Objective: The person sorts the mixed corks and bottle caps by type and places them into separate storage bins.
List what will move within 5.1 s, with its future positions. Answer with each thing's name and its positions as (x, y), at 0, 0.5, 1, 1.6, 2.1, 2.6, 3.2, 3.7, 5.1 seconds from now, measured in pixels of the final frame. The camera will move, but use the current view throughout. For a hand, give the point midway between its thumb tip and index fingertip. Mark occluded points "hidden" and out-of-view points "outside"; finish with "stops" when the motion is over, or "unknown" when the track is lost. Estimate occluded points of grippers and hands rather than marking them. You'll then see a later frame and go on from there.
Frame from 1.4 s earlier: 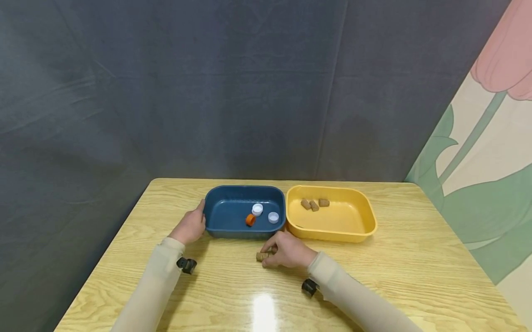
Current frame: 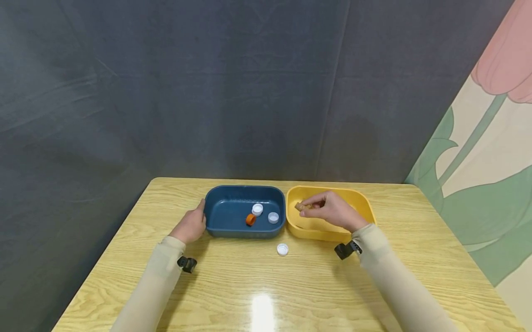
brown cork: (300, 207) (310, 201) (318, 200) (320, 202) (318, 217) stops
right hand: (305, 212) (317, 205) (323, 202) (326, 205) (326, 206) (321, 210) (300, 245) (290, 255) (285, 254)

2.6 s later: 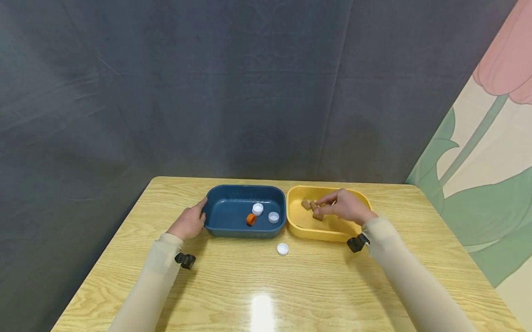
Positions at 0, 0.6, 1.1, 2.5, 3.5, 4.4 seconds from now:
white bottle cap: (283, 249) (283, 249) (283, 249) (281, 250) (278, 247) (274, 214)
right hand: (321, 210) (300, 245) (290, 255) (285, 254) (283, 252) (279, 218)

